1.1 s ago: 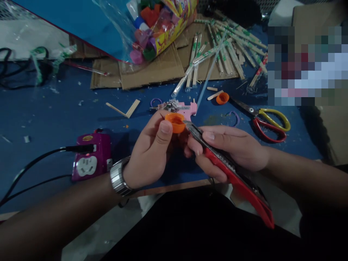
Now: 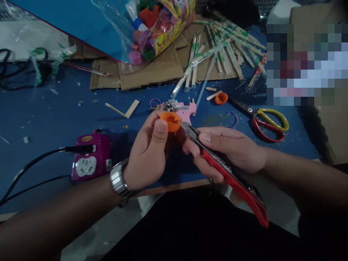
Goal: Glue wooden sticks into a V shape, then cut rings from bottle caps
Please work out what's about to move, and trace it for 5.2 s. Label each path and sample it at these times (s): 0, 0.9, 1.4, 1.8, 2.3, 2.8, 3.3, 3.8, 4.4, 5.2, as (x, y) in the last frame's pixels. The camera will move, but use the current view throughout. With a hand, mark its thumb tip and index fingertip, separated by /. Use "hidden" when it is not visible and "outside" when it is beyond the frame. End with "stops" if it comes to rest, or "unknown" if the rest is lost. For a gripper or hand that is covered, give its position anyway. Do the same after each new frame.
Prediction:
orange bottle cap: (170, 122) (170, 121) (170, 118) (170, 119) (170, 119) (172, 129) (175, 138) (188, 141) (187, 144) (167, 131)
red and black utility knife: (226, 172) (222, 167) (223, 167) (220, 168) (216, 166) (214, 168) (205, 166) (203, 169) (202, 170) (210, 165)
left hand: (165, 117)/(180, 123) (159, 117)/(180, 120) (172, 127)/(173, 112) stops
right hand: (196, 133)/(195, 155) (199, 136)/(196, 155) (199, 140)/(199, 158) (198, 143)/(197, 160) (195, 143)/(194, 158) (192, 148)/(194, 161) (194, 163)/(203, 167) (195, 163)/(199, 167) (194, 167)/(201, 169) (191, 151)/(195, 162)

